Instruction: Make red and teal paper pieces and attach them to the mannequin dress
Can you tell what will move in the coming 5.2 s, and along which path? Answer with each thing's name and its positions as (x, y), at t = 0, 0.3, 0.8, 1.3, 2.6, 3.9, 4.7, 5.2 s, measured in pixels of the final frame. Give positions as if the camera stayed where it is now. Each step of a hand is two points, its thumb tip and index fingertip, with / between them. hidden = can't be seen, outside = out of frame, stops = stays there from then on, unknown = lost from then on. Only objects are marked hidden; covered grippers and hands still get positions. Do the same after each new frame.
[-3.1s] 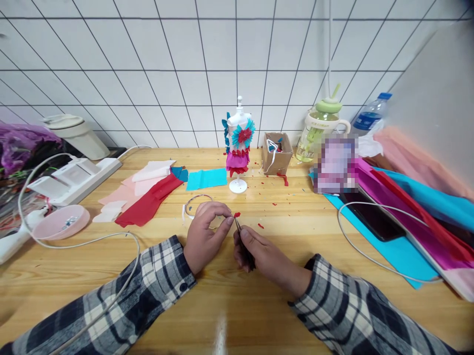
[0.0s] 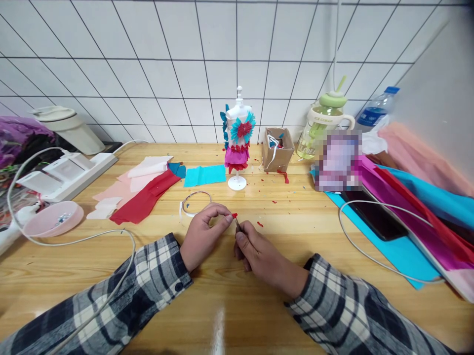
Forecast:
small red paper piece: (235, 215) (239, 220) (239, 221) (237, 218) (241, 230) (239, 225) (238, 224) (239, 230)
black thread snips: (240, 231) (241, 234) (241, 233) (243, 227) (285, 222) stops
left hand: (232, 217)/(232, 219) (236, 222)/(234, 224) (237, 221)/(235, 225) (237, 220)/(236, 224) (242, 231)/(239, 235) stops
right hand: (237, 234)/(237, 243) (238, 233)/(236, 240) (238, 231)/(238, 239) (243, 223)/(243, 234) (249, 228)/(243, 223) (243, 229)/(242, 229) (246, 230)/(243, 230) (248, 232)/(245, 233)

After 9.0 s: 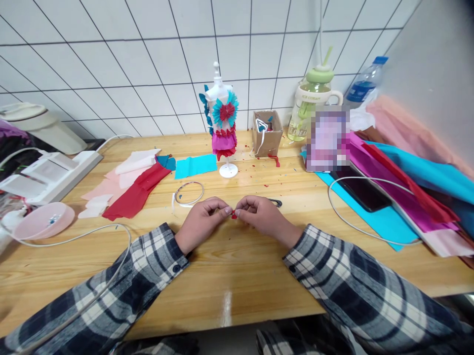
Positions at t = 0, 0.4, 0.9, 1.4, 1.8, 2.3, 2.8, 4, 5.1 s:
small red paper piece: (233, 214) (234, 209) (234, 206) (233, 209) (235, 211) (232, 209) (234, 210) (233, 207) (242, 195)
left hand: (234, 209)/(232, 216) (236, 213)/(236, 214) (234, 209)/(232, 215) (235, 212)/(233, 216) (236, 213)/(235, 210) (231, 207)/(230, 210) (233, 209)/(231, 209) (231, 207)/(228, 207) (213, 176)/(210, 166)
right hand: (236, 213)/(237, 214) (238, 211)/(238, 212) (237, 211)/(237, 211) (234, 214)/(236, 214) (237, 217)/(237, 218) (234, 214)/(235, 211) (237, 214)/(237, 214) (234, 209)/(236, 208) (245, 195)/(246, 198)

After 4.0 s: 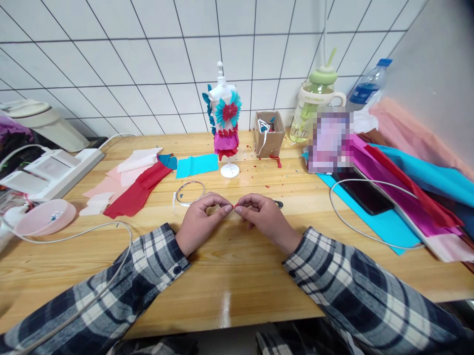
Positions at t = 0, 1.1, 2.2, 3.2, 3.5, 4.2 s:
small red paper piece: (234, 207) (243, 196) (230, 124) (229, 131) (229, 130) (223, 123)
left hand: (232, 207)/(230, 208) (214, 176)/(211, 166) (226, 168)/(228, 175) stops
right hand: (236, 209)/(238, 208) (246, 196)/(247, 199) (229, 123)/(233, 131) (230, 128)/(234, 137) (230, 127)/(237, 137) (230, 131)/(225, 123)

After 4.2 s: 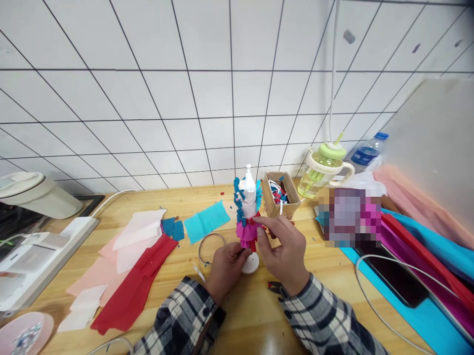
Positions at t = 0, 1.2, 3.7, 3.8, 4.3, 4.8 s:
black thread snips: (276, 288) (276, 288) (276, 288) (276, 288) (288, 285) (299, 272)
mini mannequin with paper dress: (248, 215) (234, 218) (240, 216) (240, 217) (242, 217) (244, 219)
left hand: (249, 249)/(250, 255) (235, 242)/(238, 239) (245, 247)/(246, 248) (245, 247)/(246, 247) (246, 242)/(247, 240) (193, 255)/(198, 246)
right hand: (260, 230)/(254, 220) (317, 319)/(306, 304) outside/(315, 349) (321, 335)/(303, 309) (304, 292)/(295, 286) (307, 285)/(304, 278)

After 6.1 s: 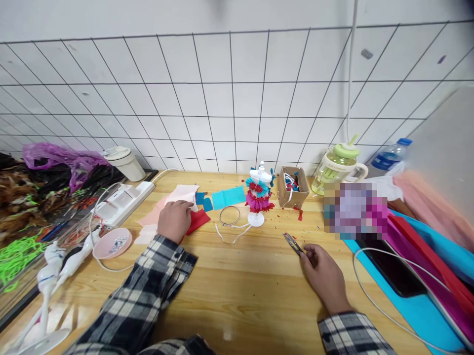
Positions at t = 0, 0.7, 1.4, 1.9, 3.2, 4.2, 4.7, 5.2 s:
black thread snips: (295, 247) (296, 248) (291, 241) (283, 251) (277, 253) (255, 255) (272, 259) (279, 257)
folded teal paper piece: (201, 198) (197, 191) (254, 243) (259, 254) (257, 252) (248, 239) (244, 234) (245, 234)
red crepe paper sheet: (196, 220) (177, 230) stops
left hand: (188, 209)/(192, 205) (192, 198)/(194, 199) (245, 243)/(245, 246) (250, 253)/(249, 255) (254, 255)/(252, 262) (248, 243)/(248, 244) (243, 238)/(243, 239) (244, 239)/(244, 239)
right hand: (304, 255)/(305, 251) (306, 253)/(304, 253) (292, 242)/(294, 243) (269, 251)/(269, 247) (266, 247)/(266, 249) (258, 255)/(252, 259) (268, 253)/(264, 250) (271, 247)/(267, 252)

